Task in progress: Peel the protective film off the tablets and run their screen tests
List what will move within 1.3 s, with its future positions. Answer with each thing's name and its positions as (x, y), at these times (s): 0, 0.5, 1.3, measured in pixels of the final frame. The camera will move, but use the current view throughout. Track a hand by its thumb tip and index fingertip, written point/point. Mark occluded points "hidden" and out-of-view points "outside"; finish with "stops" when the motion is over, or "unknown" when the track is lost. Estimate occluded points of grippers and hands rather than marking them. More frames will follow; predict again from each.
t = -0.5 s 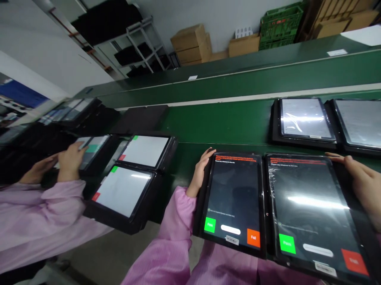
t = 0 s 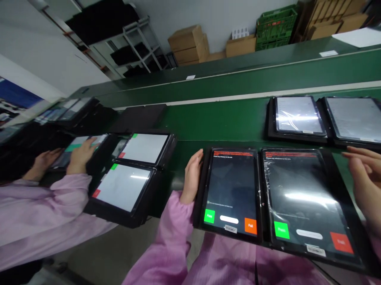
left hand: (198, 158)/(202, 150) (204, 206)/(199, 182) (220, 167)/(222, 163)
right hand: (342, 158)/(337, 162) (308, 251)/(286, 230) (284, 175)/(276, 169)

